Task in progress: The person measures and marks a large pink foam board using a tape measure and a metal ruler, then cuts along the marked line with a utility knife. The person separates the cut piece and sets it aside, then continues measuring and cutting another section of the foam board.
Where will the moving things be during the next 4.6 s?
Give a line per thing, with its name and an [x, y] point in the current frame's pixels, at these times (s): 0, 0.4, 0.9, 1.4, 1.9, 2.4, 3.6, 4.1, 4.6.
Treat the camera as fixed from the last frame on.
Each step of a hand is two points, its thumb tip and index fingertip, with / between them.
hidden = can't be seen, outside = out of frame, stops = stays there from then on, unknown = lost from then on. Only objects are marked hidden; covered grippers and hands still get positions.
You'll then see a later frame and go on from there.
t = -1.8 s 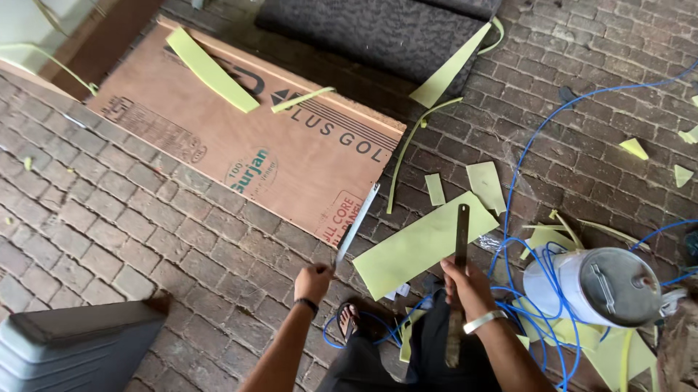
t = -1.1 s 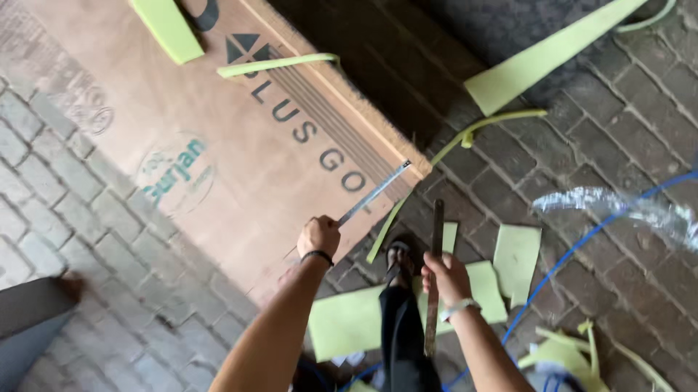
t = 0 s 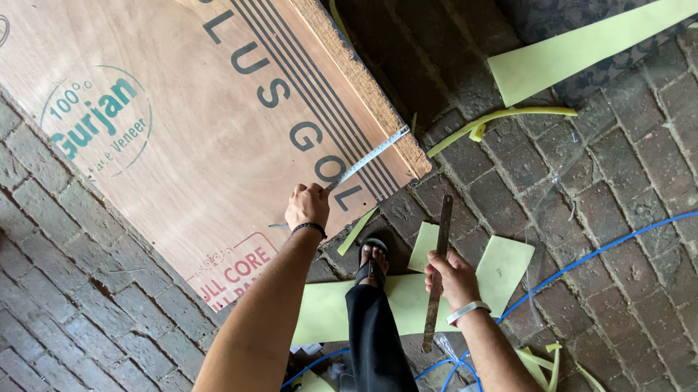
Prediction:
blue tape measure: [318, 198] [321, 234] outside outside outside outside outside outside outside
metal ruler: [437, 274] [425, 279] [421, 357] outside outside outside outside outside outside
left hand: [327, 192]/[323, 193] [330, 223]/[330, 224] outside outside outside outside outside outside outside
right hand: [432, 253]/[431, 258] [419, 251]/[418, 254] [403, 334]/[400, 328] outside outside outside outside outside outside

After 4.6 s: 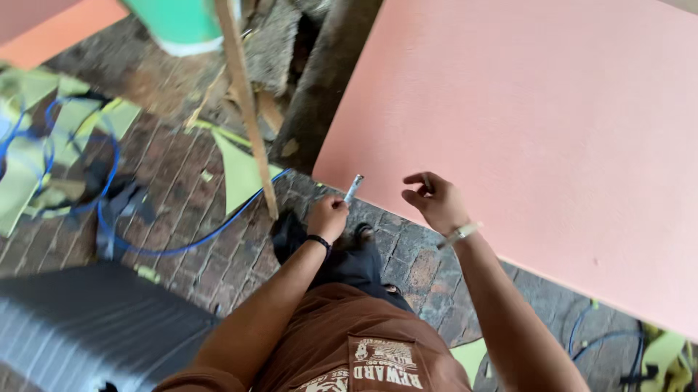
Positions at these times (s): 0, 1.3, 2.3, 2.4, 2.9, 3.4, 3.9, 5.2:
blue tape measure: [339, 210] [345, 205] [349, 205] [350, 205] [348, 203] [346, 205] [410, 241] [530, 249]
metal ruler: [436, 201] [435, 195] [423, 191] [423, 191] [410, 185] [415, 184] [499, 202] [679, 247]
left hand: [345, 205]/[344, 209] [350, 200]/[350, 200] [353, 200]/[354, 201] [353, 200]/[354, 201] [354, 199]/[355, 201] [350, 199]/[351, 200] [413, 226]/[412, 225] [538, 245]/[533, 244]
right hand: [405, 195]/[408, 185] [417, 192]/[408, 178] [408, 190]/[397, 180] [405, 191]/[393, 179] [409, 189]/[394, 177] [408, 185]/[396, 176] [484, 195]/[473, 180] [660, 242]/[645, 228]

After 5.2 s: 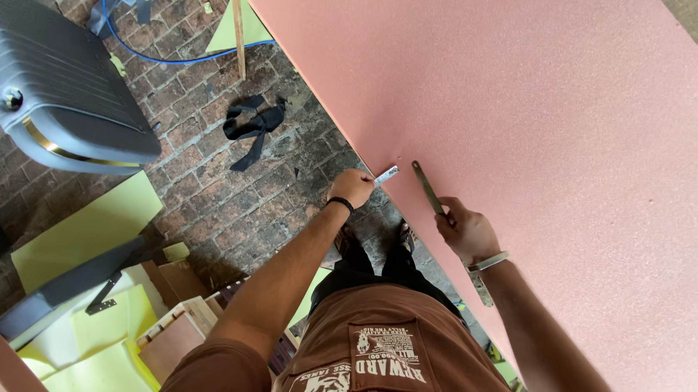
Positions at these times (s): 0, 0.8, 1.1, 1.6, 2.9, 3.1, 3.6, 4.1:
blue tape measure: [366, 185] [369, 188] [369, 188] [369, 189] [436, 319] [441, 355] outside outside
metal ruler: [452, 232] [442, 223] [438, 224] [440, 220] [545, 353] outside outside outside
left hand: [373, 184]/[374, 186] [376, 188]/[375, 189] [375, 189]/[375, 189] [375, 189]/[375, 190] [458, 305]/[460, 305] [465, 341]/[467, 342] outside outside
right hand: [439, 218]/[440, 203] [432, 216]/[432, 203] [426, 215]/[421, 195] [430, 214]/[426, 198] [540, 338]/[540, 331] [555, 388]/[555, 382] outside outside

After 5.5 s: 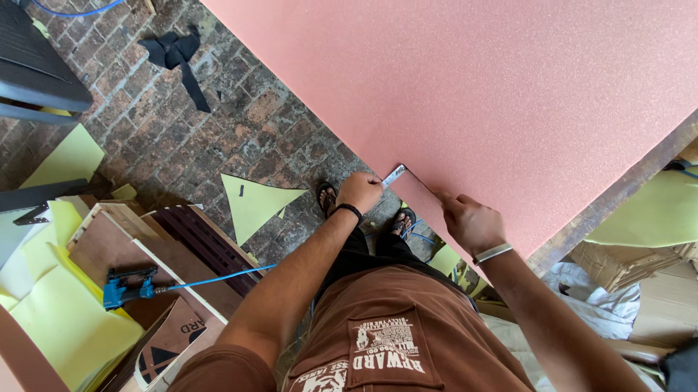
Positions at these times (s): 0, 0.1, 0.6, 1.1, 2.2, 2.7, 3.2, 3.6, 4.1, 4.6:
blue tape measure: [376, 188] [376, 186] [367, 190] [347, 182] [349, 130] [344, 120] [345, 123] [352, 124] [353, 122] [348, 108]
metal ruler: [447, 208] [440, 197] [420, 186] [366, 190] [361, 142] [360, 129] [362, 126] [364, 126] [369, 127] [366, 112]
large pink foam board: [480, 93] [480, 93] [480, 93] [480, 93] [331, 12] [323, 13] [328, 15] [339, 1] outside outside
left hand: [380, 183]/[380, 184] [380, 183]/[380, 185] [375, 174]/[380, 175] [361, 147]/[364, 148] [343, 102]/[347, 89] [341, 97]/[344, 85] [342, 93]/[345, 79] [349, 77]/[350, 76] [347, 74]/[365, 50] [352, 59]/[360, 40]
right hand: [439, 199]/[435, 187] [440, 199]/[437, 189] [411, 189]/[406, 188] [355, 176]/[352, 171] [358, 128]/[362, 124] [354, 114]/[354, 115] [354, 111]/[354, 115] [359, 112]/[358, 115] [365, 107]/[359, 115] [360, 88]/[354, 99]

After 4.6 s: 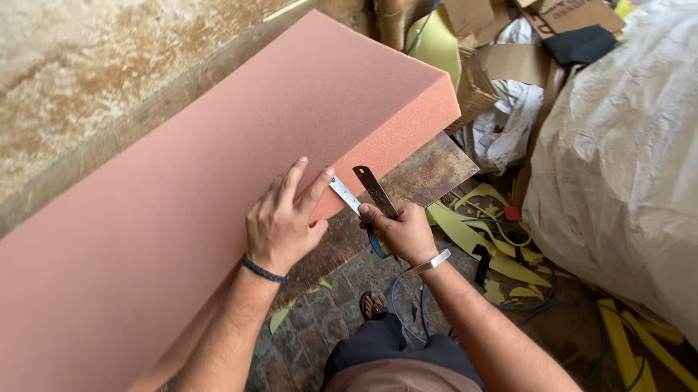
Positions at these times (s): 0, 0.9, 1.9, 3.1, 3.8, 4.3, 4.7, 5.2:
blue tape measure: [376, 236] [368, 264] [411, 230] [406, 241] [324, 384] outside outside outside
metal ruler: [389, 215] [386, 223] [433, 199] [436, 209] [336, 298] outside outside outside
large pink foam board: [207, 201] [192, 227] [201, 219] [198, 228] [210, 245] stops
left hand: [321, 217]/[326, 174] [316, 226]/[312, 182] [320, 229]/[310, 189] [321, 244]/[313, 206] [338, 357]/[315, 332] outside outside outside
right hand: [362, 210]/[366, 229] [359, 224]/[365, 240] [407, 193]/[408, 206] [405, 200]/[402, 207] [313, 323]/[317, 326] outside outside outside

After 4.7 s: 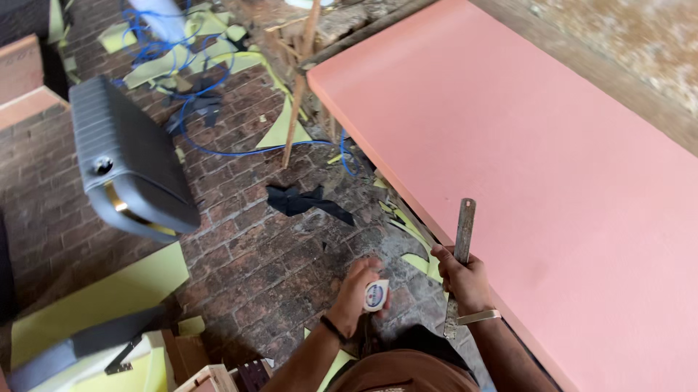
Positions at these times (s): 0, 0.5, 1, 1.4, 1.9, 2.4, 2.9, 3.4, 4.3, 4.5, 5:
blue tape measure: [375, 295] [328, 221] [365, 125] [394, 120] [428, 99] stops
metal ruler: [459, 267] [426, 169] [443, 125] [454, 142] [415, 149] [409, 134] [369, 176] [399, 196] [473, 269] [479, 279] [496, 315]
long wooden straightedge: [301, 78] [301, 78] [301, 78] [301, 78] [325, 77] [307, 99] [310, 26] [376, 153] [423, 240] [424, 223] [417, 234]
left hand: [375, 273]/[381, 263] [328, 193]/[322, 190] [373, 113]/[365, 98] [388, 101]/[397, 85] [338, 35]/[327, 17] [302, 84]/[297, 80] [312, 38]/[314, 37] [362, 79]/[369, 83] [401, 167]/[420, 164] [411, 173]/[420, 173] [408, 182]/[427, 178]
right hand: [439, 250]/[437, 257] [426, 151]/[425, 144] [432, 137]/[428, 139] [442, 153]/[437, 158] [396, 156]/[395, 158] [388, 139]/[379, 144] [347, 178]/[355, 180] [392, 211]/[413, 211] [474, 288]/[493, 280] [497, 308]/[501, 309] [506, 345]/[526, 341]

